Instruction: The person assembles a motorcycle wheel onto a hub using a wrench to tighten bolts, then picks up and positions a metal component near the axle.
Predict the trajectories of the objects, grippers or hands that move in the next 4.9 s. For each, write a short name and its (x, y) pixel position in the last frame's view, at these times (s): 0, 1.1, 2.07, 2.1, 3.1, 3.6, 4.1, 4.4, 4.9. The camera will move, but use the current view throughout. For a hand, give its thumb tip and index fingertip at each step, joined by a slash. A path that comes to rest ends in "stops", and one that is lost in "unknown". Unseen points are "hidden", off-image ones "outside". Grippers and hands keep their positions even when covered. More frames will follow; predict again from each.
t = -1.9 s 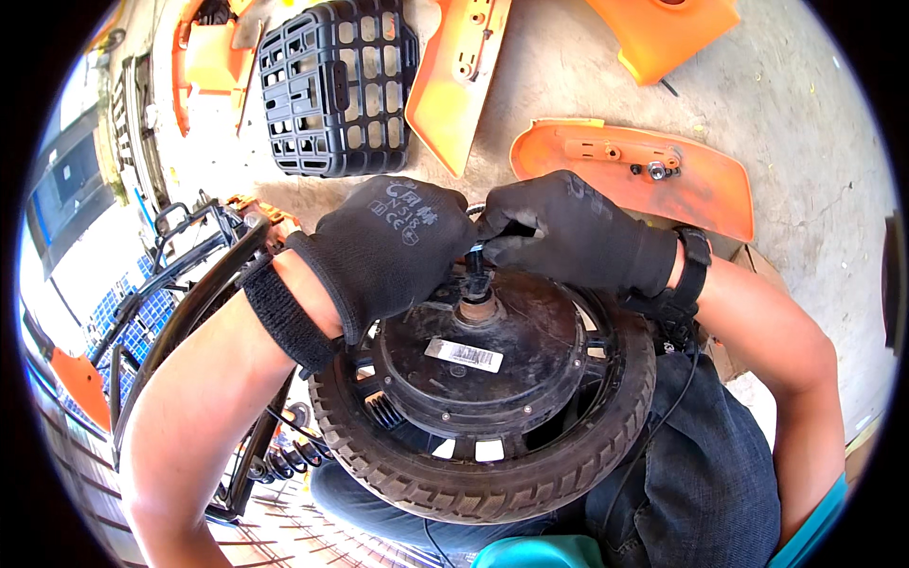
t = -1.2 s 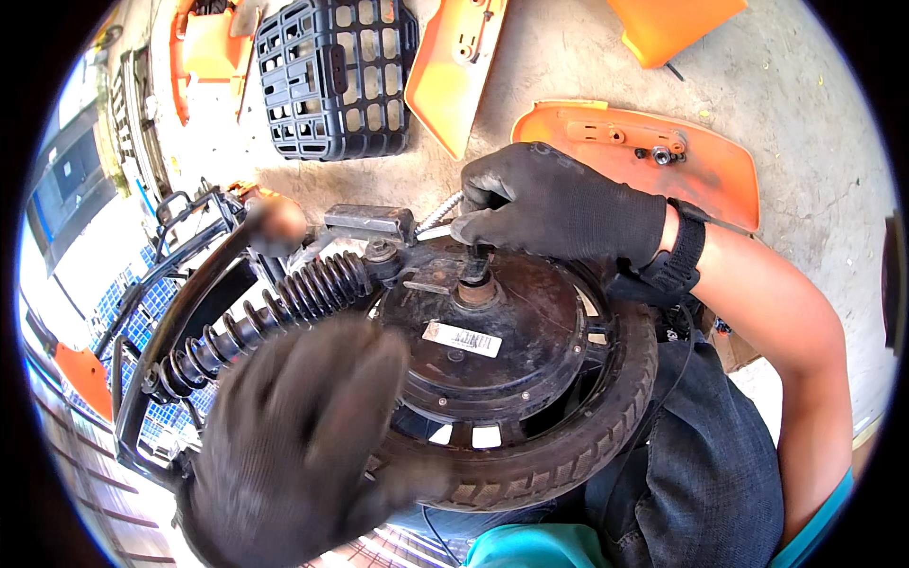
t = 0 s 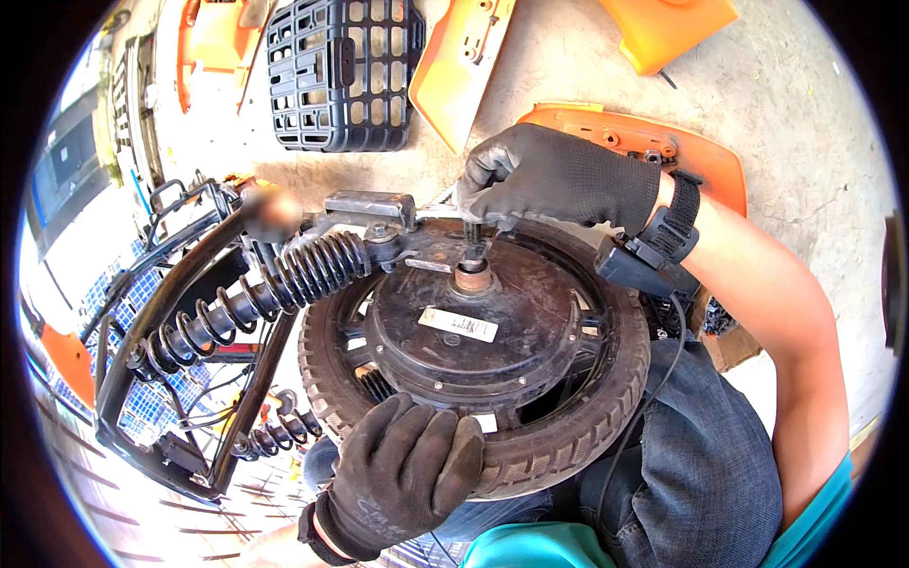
right hand: (470, 207)/(472, 200) (467, 211)/(474, 197) (475, 204)/(494, 205) (475, 202)/(494, 205) (462, 228)/(485, 205) (468, 224)/(493, 204) (465, 224)/(483, 196) (451, 226)/(476, 198) (452, 222)/(478, 194)

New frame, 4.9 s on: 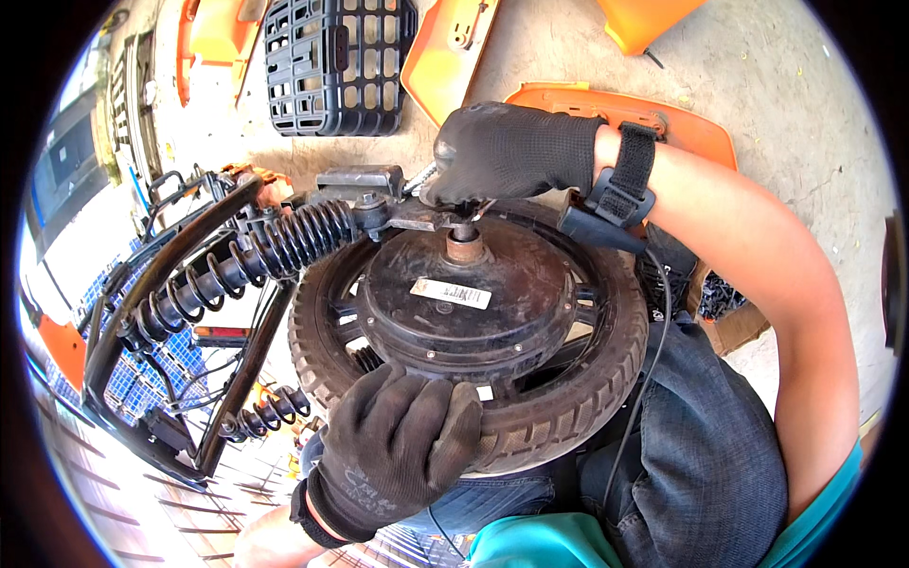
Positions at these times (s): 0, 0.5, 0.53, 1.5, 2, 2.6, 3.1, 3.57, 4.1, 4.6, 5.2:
slotted metal axle plate: (418, 192) (423, 191) (423, 191) (434, 190) (437, 177) (433, 178) (433, 179) (429, 188) (431, 198) stops
right hand: (439, 195)/(466, 170) (436, 197)/(466, 173) (436, 196)/(467, 172) (459, 175)/(488, 163) (461, 158)/(473, 179) (478, 171)/(478, 179) (478, 170)/(475, 175) (464, 193)/(478, 187) (473, 210)/(475, 185) (467, 202)/(462, 189) (464, 199)/(465, 186)

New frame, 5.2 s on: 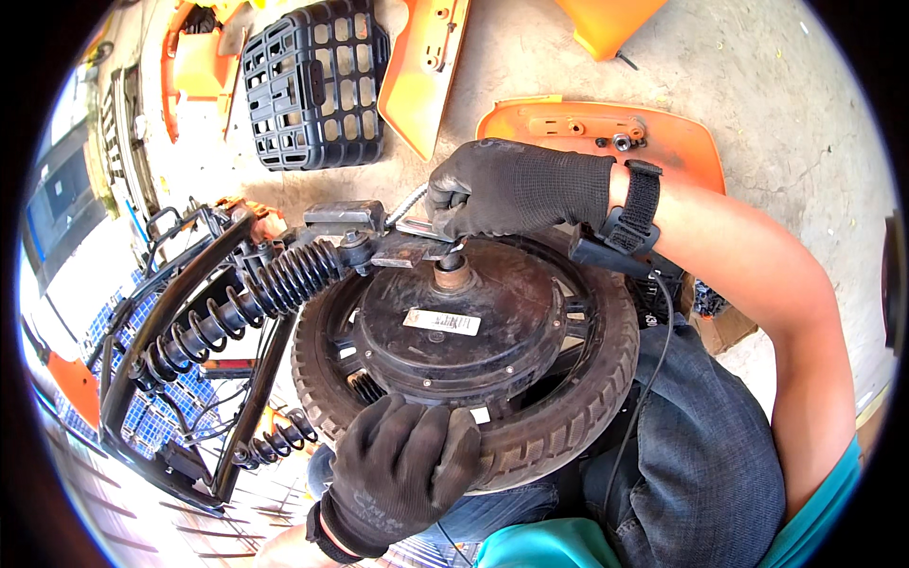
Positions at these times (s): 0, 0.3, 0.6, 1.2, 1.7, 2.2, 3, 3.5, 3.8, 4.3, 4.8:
black hub-motor wheel with tire and cable: (462, 332) (465, 330) (460, 331) (459, 331) (458, 331) (461, 326) (461, 329) (459, 329) (452, 328) (452, 328) (442, 327)
left hand: (466, 453)/(472, 425) (468, 452)/(474, 425) (463, 453)/(472, 425) (462, 448)/(468, 423) (460, 451)/(469, 424) (458, 446)/(463, 421) (456, 446)/(466, 421) (454, 447)/(460, 421) (443, 444)/(450, 418) stops
right hand: (446, 226)/(448, 212) (456, 221)/(461, 209) (451, 233)/(450, 222) (470, 209)/(475, 196) (467, 235)/(476, 215) (476, 238)/(470, 221) (467, 242)/(472, 220) (470, 243)/(473, 217) (465, 247)/(470, 221) (473, 247)/(467, 219) (457, 274)/(435, 209)

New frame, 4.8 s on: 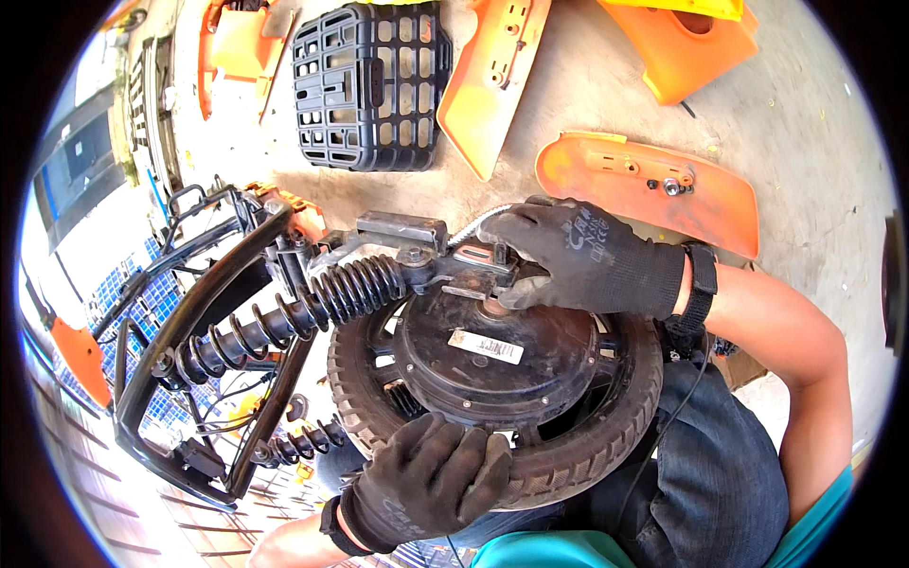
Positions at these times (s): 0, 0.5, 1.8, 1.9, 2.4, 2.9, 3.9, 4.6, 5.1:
right hand: (511, 304)/(494, 236) (510, 290)/(479, 245) (505, 204)/(509, 236) (499, 208)/(509, 244) (487, 202)/(483, 219) (472, 221)/(480, 250) (500, 208)/(501, 243) (520, 226)/(516, 244) (517, 223)/(512, 238)

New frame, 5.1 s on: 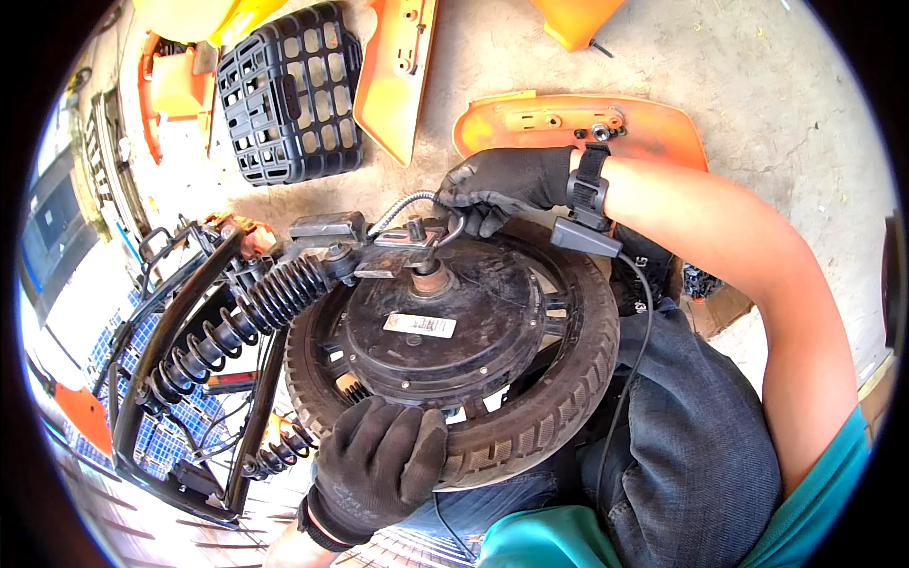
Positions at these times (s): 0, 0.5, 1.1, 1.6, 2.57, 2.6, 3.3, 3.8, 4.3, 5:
right hand: (441, 202)/(443, 218) (424, 173)/(423, 190) (409, 205)/(428, 205) (403, 211)/(417, 206) (391, 212)/(421, 230) (393, 210)/(425, 228) (416, 194)/(447, 222) (441, 198)/(439, 209) (435, 211)/(438, 230) (442, 198)/(446, 210)

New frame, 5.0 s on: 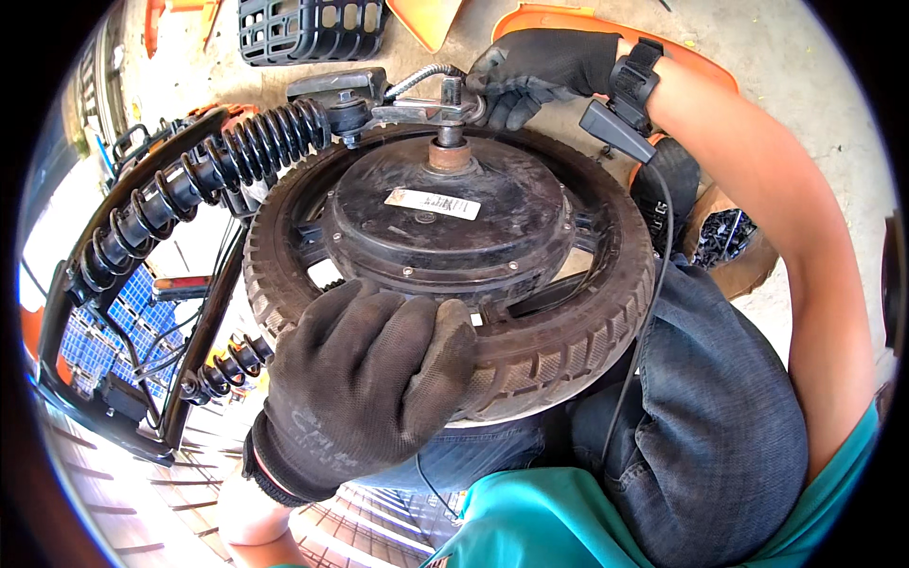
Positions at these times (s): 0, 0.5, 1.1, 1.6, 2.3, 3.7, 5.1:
black hub-motor wheel with tire and cable: (449, 227) (448, 228) (445, 229) (449, 228) (448, 228) (463, 240) (456, 214)
left hand: (435, 364)/(460, 313) (430, 373)/(456, 311) (434, 365)/(454, 312) (432, 362)/(458, 310) (437, 362)/(464, 308) (456, 380)/(448, 323) (434, 326)/(432, 306)
right hand: (473, 86)/(471, 104) (483, 63)/(483, 87) (483, 85)/(491, 119) (480, 70)/(478, 92) (474, 93)/(444, 63) (498, 91)/(476, 74) (469, 52)/(462, 61)

